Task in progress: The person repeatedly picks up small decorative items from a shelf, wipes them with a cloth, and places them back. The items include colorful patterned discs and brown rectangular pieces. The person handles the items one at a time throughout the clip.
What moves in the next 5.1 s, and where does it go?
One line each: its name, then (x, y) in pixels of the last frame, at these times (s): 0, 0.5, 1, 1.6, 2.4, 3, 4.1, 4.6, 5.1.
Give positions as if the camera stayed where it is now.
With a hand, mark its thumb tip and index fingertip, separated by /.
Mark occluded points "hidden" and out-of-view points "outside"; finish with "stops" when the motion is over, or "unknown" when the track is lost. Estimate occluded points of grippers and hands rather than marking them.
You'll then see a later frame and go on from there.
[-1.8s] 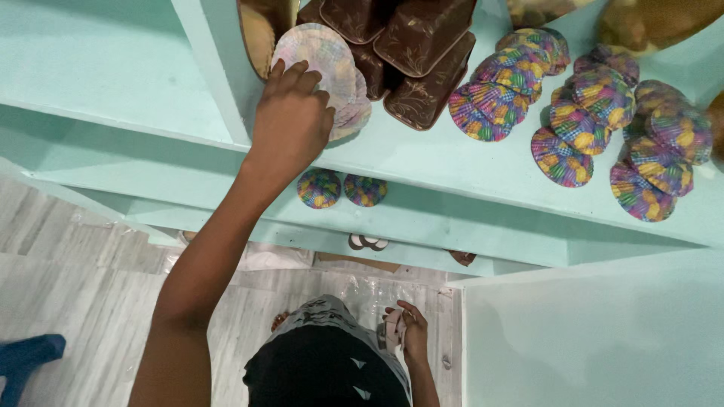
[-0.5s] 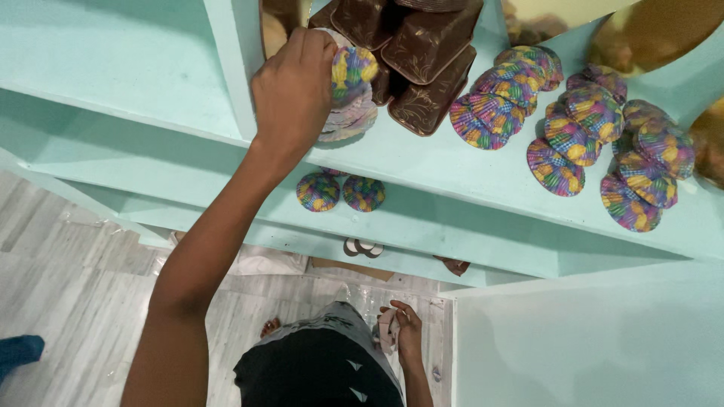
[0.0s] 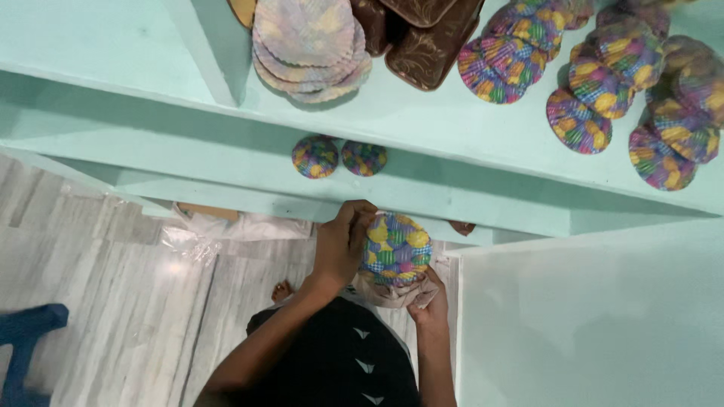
pinkish-brown cloth: (398, 294) (399, 330) (451, 291) (458, 240) (413, 246) (391, 241) (377, 250) (396, 279) (421, 270)
colorful patterned cupcake liner: (396, 249) (359, 329) (377, 292) (371, 282) (334, 265) (338, 235) (362, 241) (375, 249) (374, 239)
left hand: (370, 211)/(371, 204) (354, 285)/(357, 280) (349, 274)/(354, 262) (343, 267)/(343, 260) (316, 252)/(326, 246) (318, 234)/(320, 237) (347, 243)/(374, 235) (351, 236)/(368, 233) (338, 227)/(353, 223)
right hand: (425, 266)/(416, 259) (399, 328)/(403, 323) (460, 280)/(452, 275) (496, 255)/(483, 233) (448, 233)/(442, 231) (414, 232)/(408, 221) (367, 258)/(378, 225) (414, 228)/(404, 222) (398, 265)/(409, 253)

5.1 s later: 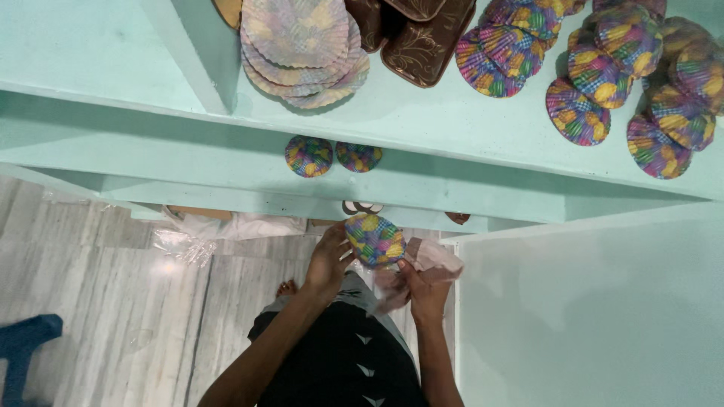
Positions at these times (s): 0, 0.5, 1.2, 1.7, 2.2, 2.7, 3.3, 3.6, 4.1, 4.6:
pinkish-brown cloth: (423, 269) (419, 261) (339, 243) (393, 269) (401, 182) (400, 183) (432, 295) (452, 307) (455, 303) (453, 293)
colorful patterned cupcake liner: (374, 240) (354, 247) (322, 251) (334, 215) (303, 243) (311, 240) hidden hidden hidden (401, 160)
left hand: (338, 228)/(352, 223) (330, 225)/(359, 221) (321, 229)/(336, 210) (321, 198)/(333, 183) (278, 231)/(293, 214) (285, 232)/(299, 213) (411, 161)/(405, 145) (416, 177)/(414, 163) (411, 177)/(412, 163) (418, 204)/(422, 181)
right hand: (400, 265)/(410, 252) (404, 266)/(423, 246) (344, 270)/(327, 243) (398, 233)/(388, 237) (390, 160)/(392, 152) (395, 158)/(390, 148) (437, 271)/(434, 258) (465, 286)/(464, 271) (464, 283)/(462, 268) (478, 266)/(469, 260)

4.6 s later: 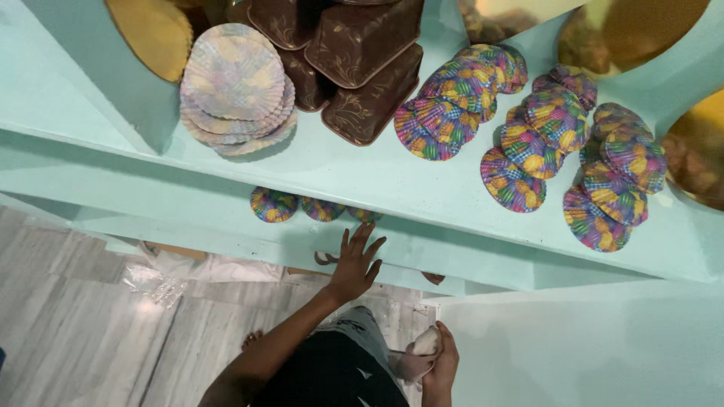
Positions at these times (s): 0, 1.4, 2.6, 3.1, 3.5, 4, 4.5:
pinkish-brown cloth: (417, 355) (379, 343) (332, 275) (350, 382) (315, 335) (299, 339) (270, 318)
colorful patterned cupcake liner: (234, 71) (219, 181) (320, 284) (334, 317) (319, 318) (302, 311) (288, 295)
left hand: (379, 258)/(384, 236) (169, 220)/(161, 221) (309, 297)/(343, 288) (319, 291)/(327, 292) (312, 297)/(335, 285) (270, 286)/(306, 287) (270, 271)/(303, 260)
right hand: (445, 328)/(437, 319) (410, 326)/(396, 307) (325, 294)/(336, 258) (366, 331)/(369, 306) (310, 357)/(320, 326) (302, 344)/(297, 317) (278, 343)/(264, 307)

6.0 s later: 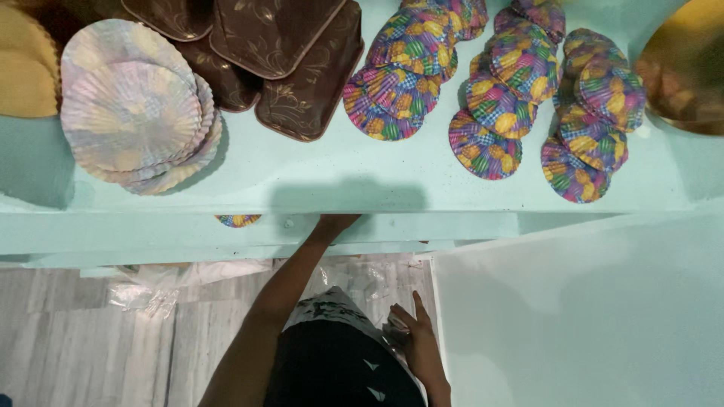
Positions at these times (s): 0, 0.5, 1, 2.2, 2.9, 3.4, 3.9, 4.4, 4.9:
pinkish-brown cloth: (396, 332) (383, 320) (327, 326) (306, 354) (337, 343) (376, 373) (393, 354) (365, 337) (342, 322)
colorful patterned cupcake liner: (131, 115) (131, 115) (124, 135) outside (328, 297) (381, 340) (407, 316) (372, 297) (302, 287)
left hand: (366, 200)/(364, 186) (360, 225)/(359, 209) (134, 180)/(130, 148) (54, 143)/(24, 154) (263, 225)/(265, 218) (249, 142)/(245, 134) (241, 146)/(236, 135) (228, 246)/(216, 232) (284, 286)/(301, 278)
right hand: (402, 339)/(392, 305) (391, 324)/(373, 301) (334, 326)/(312, 308) (320, 359)/(300, 345) (346, 314)/(348, 299) (389, 343)/(390, 340) (415, 333)/(416, 329) (383, 313)/(385, 304) (356, 298)/(356, 293)

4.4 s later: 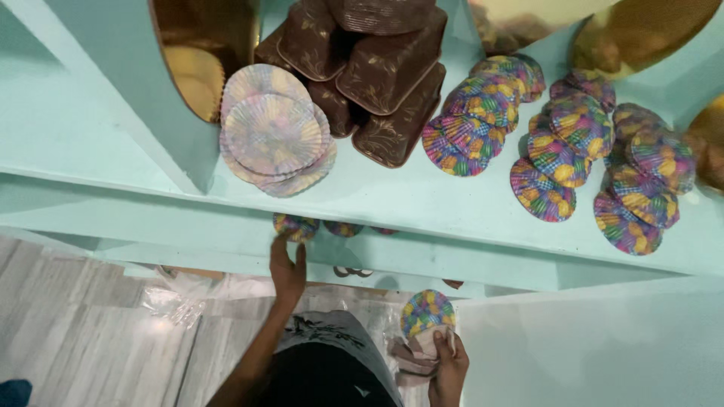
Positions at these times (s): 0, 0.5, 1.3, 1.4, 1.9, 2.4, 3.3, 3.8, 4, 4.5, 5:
pinkish-brown cloth: (419, 354) (400, 335) (397, 332) (399, 319) (405, 358) (426, 341) (398, 329) (398, 325) (368, 307) (367, 329) (376, 329)
colorful patterned cupcake liner: (428, 315) (367, 293) (404, 279) (408, 279) (388, 295) (387, 302) (339, 250) (345, 260) (348, 263) (360, 296) (350, 302)
left hand: (300, 248)/(291, 234) (349, 291)/(363, 287) (378, 301)/(407, 298) (381, 304)/(408, 298) (370, 283)/(381, 289) (362, 285)/(370, 277) (343, 273)/(362, 262) (353, 327)/(350, 295) (349, 318)/(367, 307) (343, 318)/(367, 307) (359, 305)/(368, 294)
right hand: (439, 332)/(439, 324) (417, 312)/(414, 308) (398, 323)/(414, 290) (398, 317)/(418, 284) (437, 311)/(420, 304) (404, 338)/(411, 325) (430, 315)/(416, 304) (440, 330)/(445, 306) (378, 349)/(369, 320) (365, 352)/(367, 324) (373, 330)/(370, 314)

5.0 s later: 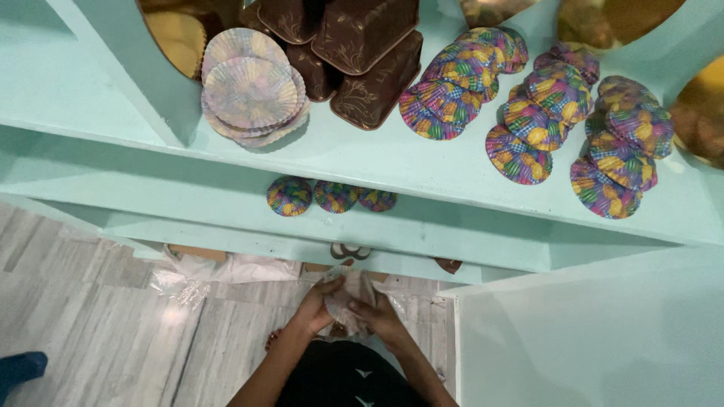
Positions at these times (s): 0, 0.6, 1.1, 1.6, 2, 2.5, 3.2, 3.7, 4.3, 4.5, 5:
pinkish-brown cloth: (355, 301) (460, 329) (463, 324) (462, 325) (456, 323) (420, 305) (379, 298) (427, 314) (336, 301) (325, 293) (325, 306)
colorful patterned cupcake liner: (250, 93) (250, 93) (250, 93) (250, 93) (250, 93) (250, 93) (241, 83) (304, 252) (333, 262) (339, 264) (352, 268)
left hand: (340, 279)/(350, 271) (397, 191)/(397, 176) (399, 211)/(399, 196) (397, 214)/(397, 200) (402, 215)/(398, 198) (237, 184)/(238, 175) (216, 111)/(219, 104) (249, 240)/(247, 236) (335, 269)/(345, 275) (320, 267)/(348, 269) (324, 282)/(346, 280)
right hand: (351, 300)/(351, 288) (464, 330)/(462, 330) (465, 325)/(468, 327) (464, 324)/(465, 323) (457, 326)/(460, 324) (415, 304)/(423, 301) (374, 301)/(382, 300) (436, 318)/(439, 310) (327, 319)/(334, 291) (311, 315)/(324, 277) (318, 318)/(317, 287)

